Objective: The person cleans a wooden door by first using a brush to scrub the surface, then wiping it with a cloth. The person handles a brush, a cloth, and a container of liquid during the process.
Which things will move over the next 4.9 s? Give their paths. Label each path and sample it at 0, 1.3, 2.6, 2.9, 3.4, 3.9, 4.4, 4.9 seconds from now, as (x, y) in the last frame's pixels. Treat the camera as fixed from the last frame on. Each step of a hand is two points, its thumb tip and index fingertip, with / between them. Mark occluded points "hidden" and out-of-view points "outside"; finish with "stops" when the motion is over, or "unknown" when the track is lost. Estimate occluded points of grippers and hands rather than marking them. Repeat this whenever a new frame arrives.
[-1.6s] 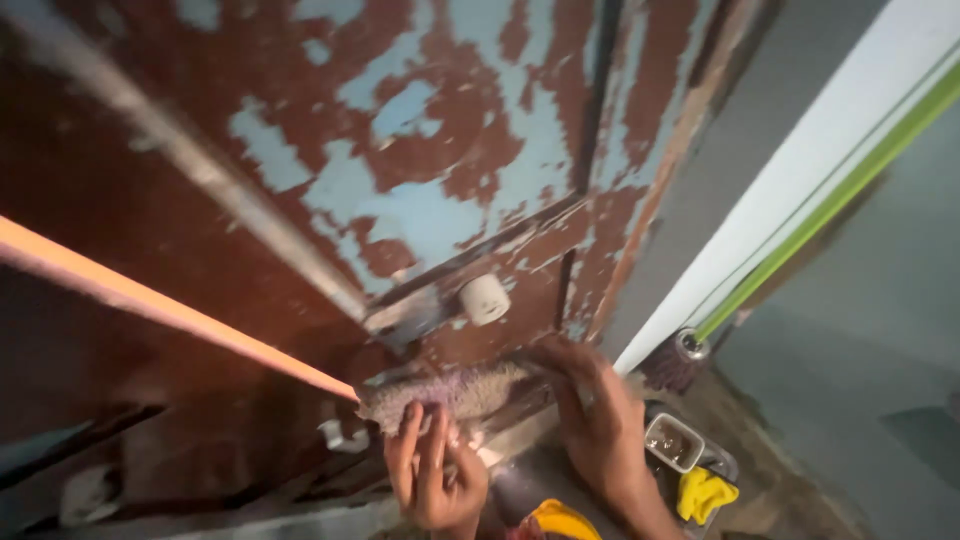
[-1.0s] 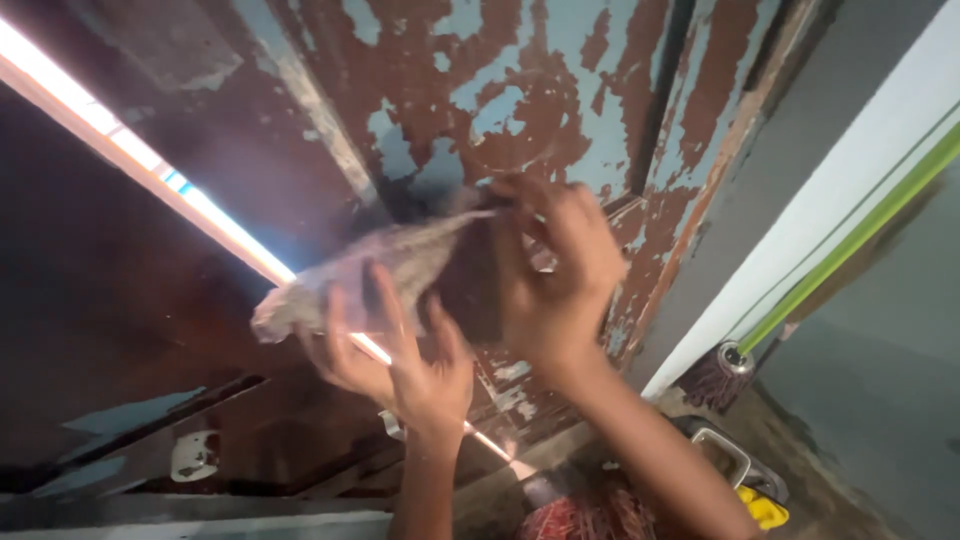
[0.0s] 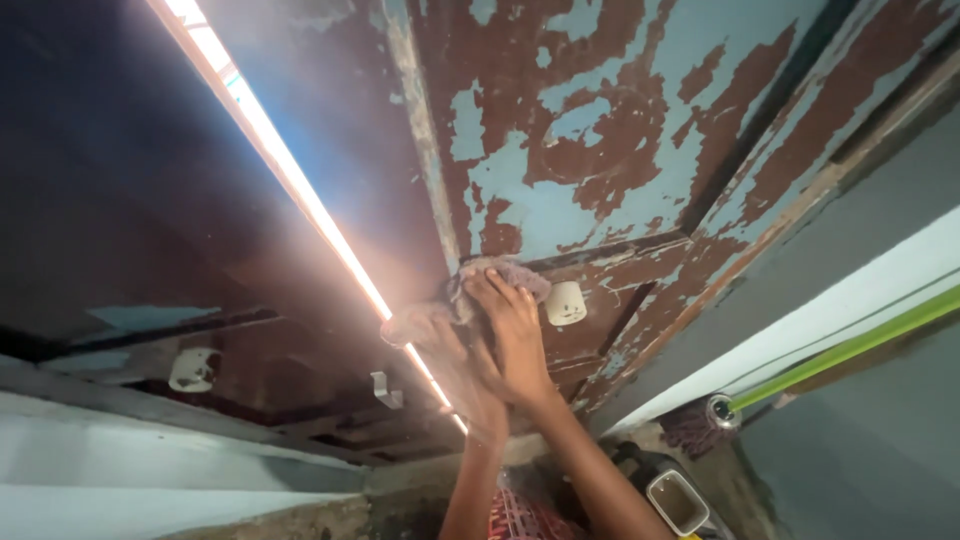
greyish-purple cloth: (473, 293) (398, 158) (474, 313) (494, 304) (581, 285) (667, 262) (661, 263) (569, 282)
left hand: (451, 339)/(430, 321) (403, 201)/(319, 166) (465, 349)/(442, 324) (495, 341)/(474, 312) (596, 313)/(600, 310) (668, 300)/(714, 283) (637, 311)/(669, 261) (556, 324)/(558, 277)
right hand: (480, 335)/(474, 284) (419, 199)/(437, 112) (468, 348)/(470, 303) (496, 337)/(502, 291) (601, 310)/(610, 284) (671, 285)/(692, 252) (645, 288)/(654, 256) (566, 304)/(558, 277)

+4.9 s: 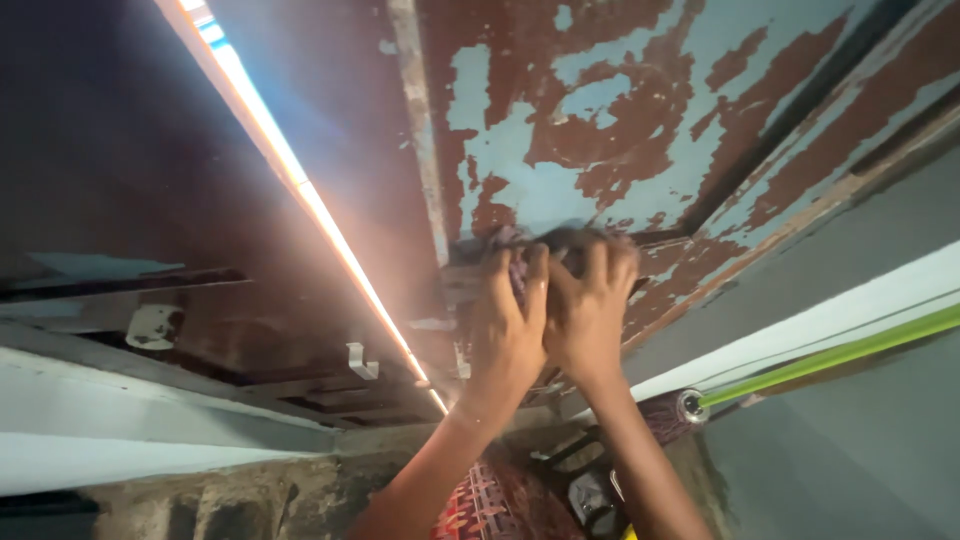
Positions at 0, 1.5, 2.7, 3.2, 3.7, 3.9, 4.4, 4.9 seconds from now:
greyish-purple cloth: (547, 255) (486, 266) (617, 241) (678, 238) (683, 225) (683, 230) (633, 227) (682, 138)
left hand: (530, 297)/(536, 248) (460, 303)/(460, 274) (608, 294)/(637, 239) (644, 280)/(711, 240) (656, 277)/(691, 244) (660, 282)/(677, 259) (610, 267)/(618, 239) (627, 202)/(635, 148)
right hand: (542, 278)/(536, 249) (502, 281)/(471, 260) (630, 274)/(632, 233) (668, 267)/(693, 233) (674, 261)/(702, 222) (666, 269)/(695, 219) (627, 232)/(709, 188) (662, 139)/(763, 56)

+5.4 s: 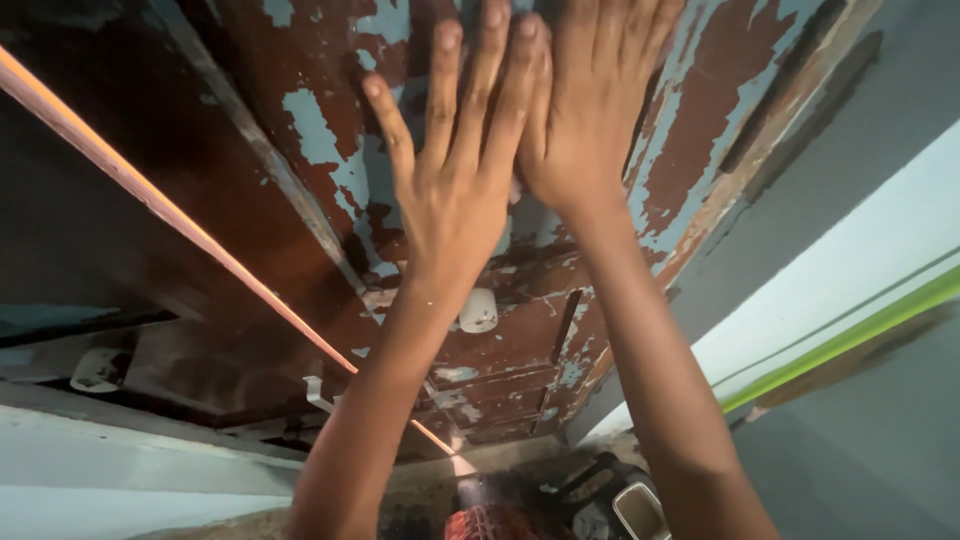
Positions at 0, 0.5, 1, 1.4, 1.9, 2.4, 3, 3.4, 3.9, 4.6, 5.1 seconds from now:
greyish-purple cloth: (525, 105) (489, 202) (472, 186) (370, 125) (357, 162) (456, 219) (483, 115) (322, 109) (347, 182) (608, 203) (646, 129)
left hand: (480, 113)/(520, 42) (456, 248)/(459, 204) (437, 234)/(449, 200) (346, 224)/(343, 180) (334, 263)/(306, 228) (433, 273)/(429, 235) (448, 190)/(455, 136) (321, 216)/(302, 158) (338, 274)/(329, 247) (573, 240)/(572, 221) (595, 212)/(616, 167)
right hand: (533, 55)/outside (478, 210)/(546, 158) (473, 183)/(576, 138) (361, 142)/(432, 43) (336, 211)/(316, 147) (468, 226)/(501, 166) (487, 120)/(589, 36) (314, 110)/outside (342, 242)/(285, 202) (614, 218)/(717, 196) (634, 139)/(720, 62)

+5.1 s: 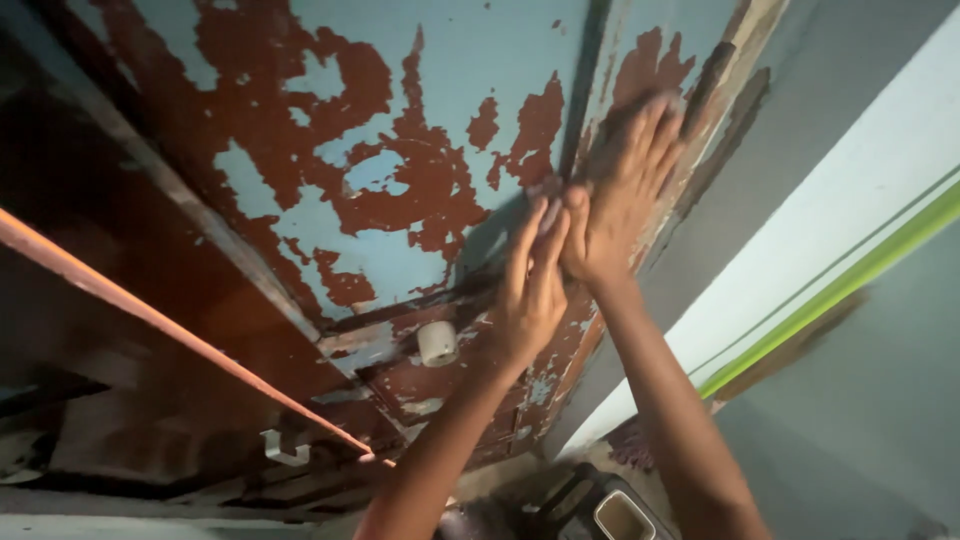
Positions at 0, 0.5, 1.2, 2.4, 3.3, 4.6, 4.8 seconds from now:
greyish-purple cloth: (585, 177) (605, 20) (613, 232) (579, 265) (392, 322) (229, 293) (205, 285)
left hand: (548, 253)/(562, 213) (588, 99)/(617, 51) (577, 280)/(588, 255) (569, 318)/(581, 286) (360, 376)/(325, 347) (211, 415)/(200, 392) (215, 417)/(208, 394)
right hand: (575, 189)/(644, 115) (631, 12)/outside (607, 238)/(691, 199) (597, 256)/(665, 232) (414, 308)/(462, 270) (181, 286)/(165, 244) (177, 271)/(149, 240)

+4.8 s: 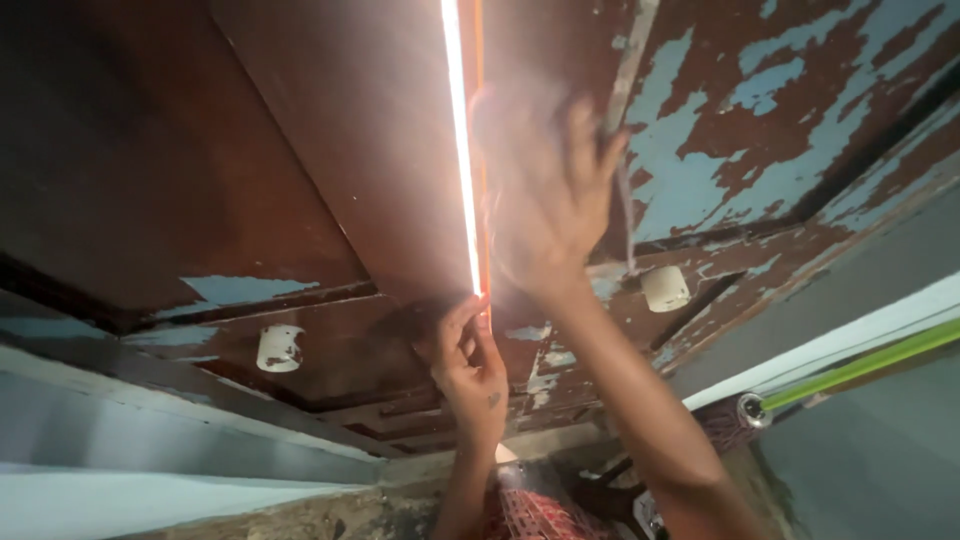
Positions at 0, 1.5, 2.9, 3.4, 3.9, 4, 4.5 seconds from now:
greyish-purple cloth: (547, 180) (608, 285) (597, 300) (796, 292) (707, 282) (707, 283) (708, 304)
left hand: (483, 322)/(476, 299) (566, 329)/(525, 298) (597, 323)/(557, 298) (732, 326)/(673, 251) (690, 331)/(673, 250) (687, 328)/(673, 251) (685, 311)/(675, 252)
right hand: (516, 163)/(509, 123) (571, 298)/(597, 261) (570, 313)/(596, 284) (779, 315)/(823, 266) (689, 303)/(694, 281) (695, 300)/(701, 278) (726, 301)/(713, 281)

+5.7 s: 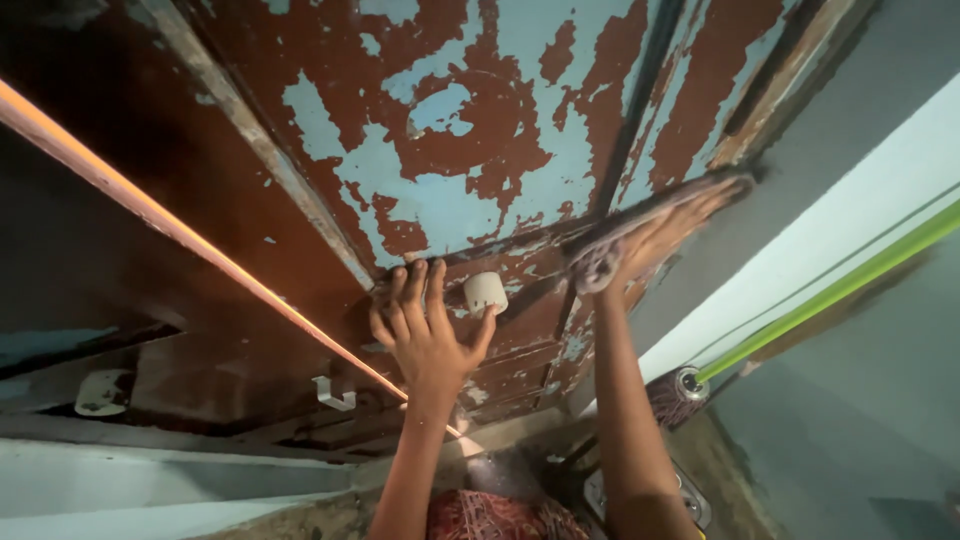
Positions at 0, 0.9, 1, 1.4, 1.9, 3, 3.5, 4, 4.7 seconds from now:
greyish-purple cloth: (645, 225) (549, 275) (568, 265) (620, 212) (605, 266) (381, 377) (438, 311) (403, 280) (425, 309)
left hand: (491, 305)/(438, 266) (491, 300)/(432, 261) (491, 301)/(431, 263) (489, 307)/(429, 268) (486, 305)/(430, 265) (471, 316)/(431, 258) (375, 338)/(366, 307) (306, 361)/(285, 319) (422, 350)/(349, 337)
right hand: (657, 218)/(710, 199) (505, 296)/(555, 268) (535, 273)/(596, 251) (608, 174)/(690, 175) (609, 254)/(640, 246) (416, 321)/(457, 283) (372, 334)/(414, 293) (332, 295)/(359, 250) (403, 332)/(388, 297)

